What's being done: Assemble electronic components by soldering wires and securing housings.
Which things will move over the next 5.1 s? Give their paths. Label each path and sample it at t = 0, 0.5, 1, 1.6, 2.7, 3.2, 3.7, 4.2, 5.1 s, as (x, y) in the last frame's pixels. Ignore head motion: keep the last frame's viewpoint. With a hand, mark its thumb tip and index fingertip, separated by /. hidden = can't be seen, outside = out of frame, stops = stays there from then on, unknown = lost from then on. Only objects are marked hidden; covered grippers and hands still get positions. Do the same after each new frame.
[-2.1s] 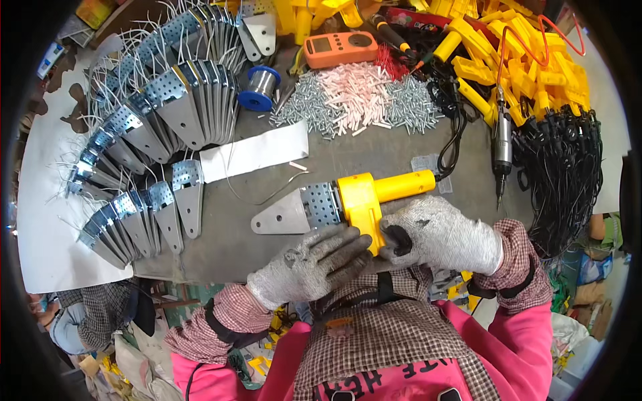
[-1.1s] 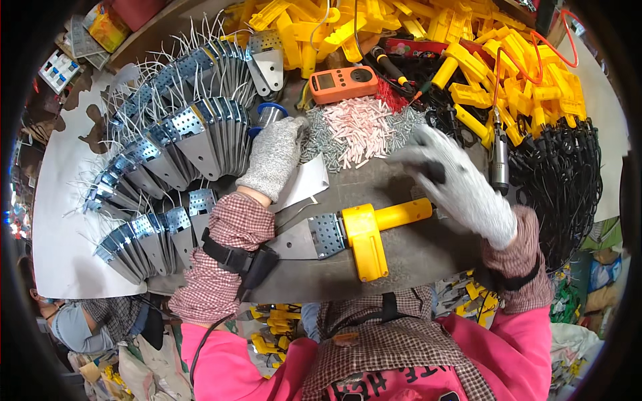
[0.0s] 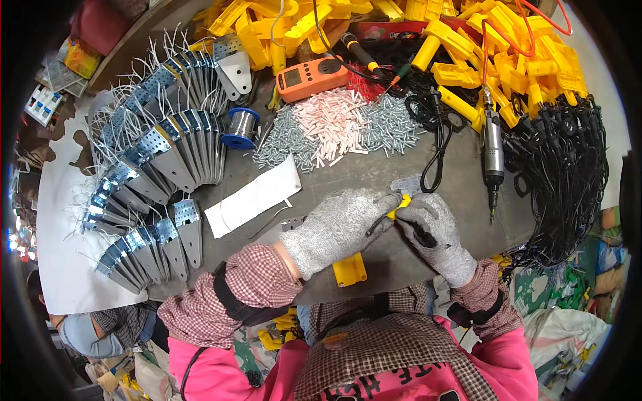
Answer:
yellow corded welding tool with metal plate: (347, 259) (342, 237) (335, 235) (345, 234) (340, 231) (341, 231) (346, 220) (346, 222) (339, 238)
silver pneumatic screwdriver: (493, 150) (493, 150) (493, 150) (496, 141) (482, 180) (480, 173) (385, 328) (408, 313) (357, 170)
left hand: (386, 227)/(394, 203) (355, 194)/(357, 186) (300, 175)/(309, 159) (323, 228)/(335, 207) (402, 222)/(399, 191) (396, 230)/(400, 197) (396, 215)/(389, 205) (402, 224)/(389, 206) (336, 238)/(312, 189)
right hand: (403, 226)/(399, 214) (398, 226)/(395, 215) (401, 209)/(395, 197) (492, 157)/(498, 135) (482, 209)/(464, 176) (487, 188)/(447, 143) (335, 369)/(319, 324) (371, 358)/(349, 320) (311, 193)/(313, 149)

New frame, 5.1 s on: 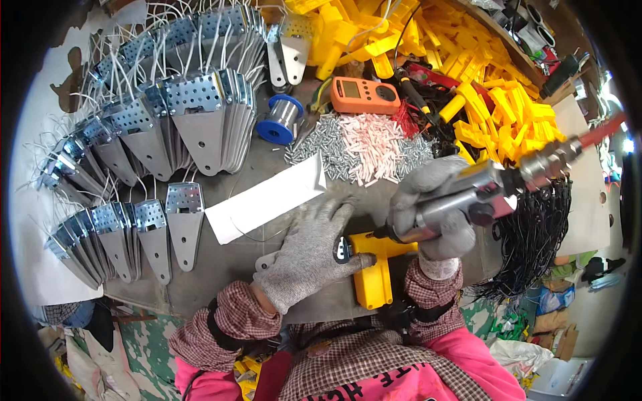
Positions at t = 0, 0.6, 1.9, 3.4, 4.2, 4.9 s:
silver pneumatic screwdriver: (456, 204) (483, 202) (485, 211) stops
left hand: (368, 256)/(350, 204) (362, 266)/(353, 225) (400, 248)/(394, 237) (378, 247)/(376, 243) (373, 277)/(370, 232) (376, 277)/(379, 212)
right hand: (434, 216)/(417, 175) (512, 184)/(479, 163) (437, 177)/(437, 165) (399, 258)/(398, 251) (394, 266)/(386, 250) (385, 257)/(376, 242)

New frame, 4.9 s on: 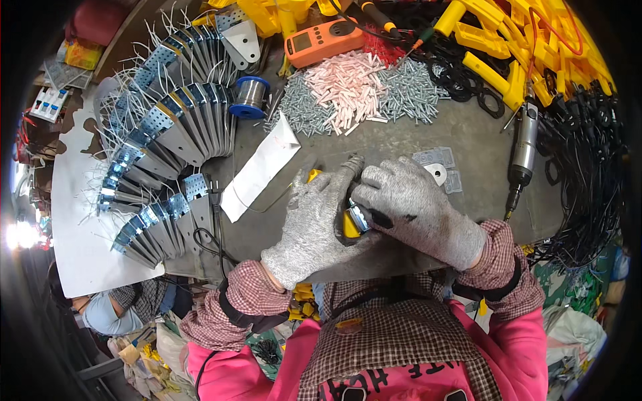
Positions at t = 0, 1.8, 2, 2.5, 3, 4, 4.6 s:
yellow corded welding tool with metal plate: (346, 219) (341, 215) (342, 216) (345, 216) (342, 208) (325, 221) (332, 228)
silver pneumatic screwdriver: (524, 145) (458, 168) (457, 172) (450, 178) (445, 159) (497, 174) (439, 157)
left hand: (372, 236)/(356, 162) (364, 229)/(353, 200) (365, 230)/(354, 200) (378, 236)/(355, 195) (350, 209)/(349, 192) (297, 257)/(301, 258) (309, 258)/(291, 230)
right hand: (370, 214)/(358, 197) (471, 142)/(459, 128) (472, 143)/(459, 129) (467, 150)/(448, 133) (464, 127)/(447, 113) (542, 152)/(528, 116) (455, 130)/(440, 114)

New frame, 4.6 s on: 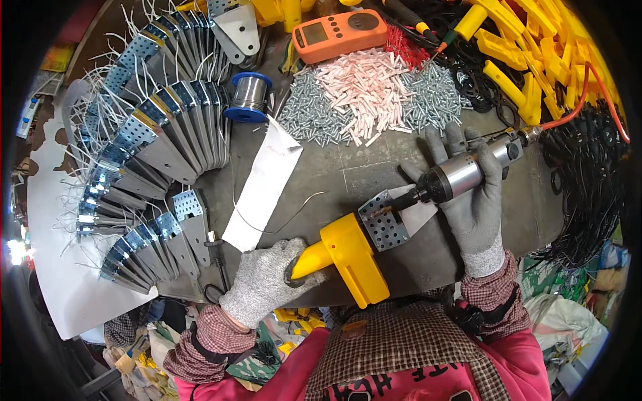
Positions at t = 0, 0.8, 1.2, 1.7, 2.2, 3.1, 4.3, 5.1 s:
yellow corded welding tool with metal plate: (348, 246) (341, 244) (342, 245) (414, 247) (336, 271) (348, 196) (333, 232) (333, 232)
silver pneumatic screwdriver: (463, 172) (475, 193) (467, 192) (536, 150) hidden hidden (534, 145) (534, 145)
white sheet of green stickers: (263, 184) (263, 184) (263, 184) (263, 184) (263, 184) (294, 153) (248, 188) (225, 124)
left hand: (325, 279)/(302, 249) (320, 275)/(300, 249) (320, 274)/(303, 248) (384, 314)/(406, 296) (235, 316)/(258, 264) (287, 132)/(283, 127) (229, 191)/(234, 157) (265, 164)/(244, 152)
right hand: (487, 150)/(470, 129) (501, 175)/(482, 144) (491, 173)/(478, 153) (566, 139)/(573, 113) (115, 246)/(103, 233) (371, 17)/(373, 12) (241, 149)/(242, 98) (278, 161)/(260, 144)

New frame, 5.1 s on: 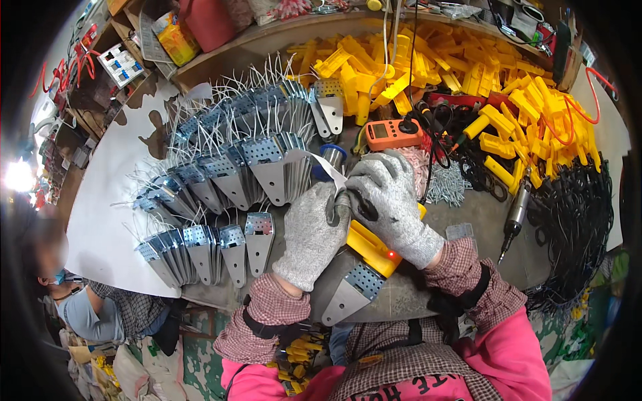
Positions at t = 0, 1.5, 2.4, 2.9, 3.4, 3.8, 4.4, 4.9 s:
yellow corded welding tool with metal plate: (378, 255) (287, 320) hidden hidden hidden hidden hidden hidden
white sheet of green stickers: (326, 170) (334, 211) stops
metal heating plate with white wires: (259, 242) (259, 242) (259, 242) (327, 269) (401, 271) (417, 255) (409, 266) (418, 273)
black gasket ring: hidden hidden hidden hidden hidden hidden (359, 277) (388, 285)
left hand: (345, 202)/(332, 192) (334, 324)/(328, 297) (302, 293)/(301, 284) (324, 258)/(331, 237) (384, 270)/(382, 245) (405, 289)/(391, 233) (373, 301)/(364, 248) (386, 304)/(405, 258)
right hand: (355, 201)/(352, 185) (373, 262)/(379, 233) (391, 319)/(384, 316) (380, 334)/(370, 330) (490, 192)/(488, 184) (436, 249)/(436, 240) (383, 287)/(373, 272) (435, 279)/(430, 245)

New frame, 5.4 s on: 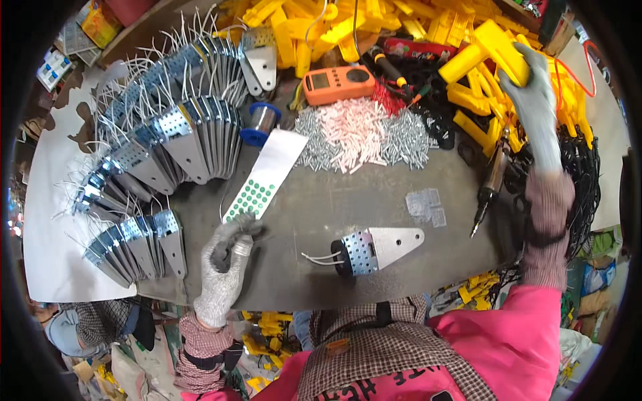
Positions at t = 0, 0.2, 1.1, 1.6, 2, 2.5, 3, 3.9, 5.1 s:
silver pneumatic screwdriver: (494, 175) (494, 175) (494, 175) (494, 175) (494, 175) (494, 175) (494, 175) (494, 175) (438, 207)
metal heating plate with white wires: (379, 248) (379, 248) (380, 243) (364, 245) (364, 244) (388, 238) (380, 241) stops
yellow plastic handle housing: (488, 50) (357, 258) (317, 261) (321, 271) (325, 271) (327, 271) (323, 272) (331, 281) (333, 278)
left hand: (263, 240)/(256, 210) (320, 255)/(313, 194) (325, 310)/(340, 243) (333, 313)/(355, 258) (332, 312)/(353, 257) (338, 314)/(355, 258) (332, 311)/(350, 257) (339, 317)/(347, 249) (345, 318)/(362, 259)
right hand: (503, 79)/(518, 54) (423, 289)/(412, 264) (430, 151)/(429, 141) (358, 250)/(356, 240) (355, 246)/(353, 239) (356, 261)/(345, 232) (419, 154)/(425, 144) (361, 274)/(357, 268) (458, 188)/(450, 173)

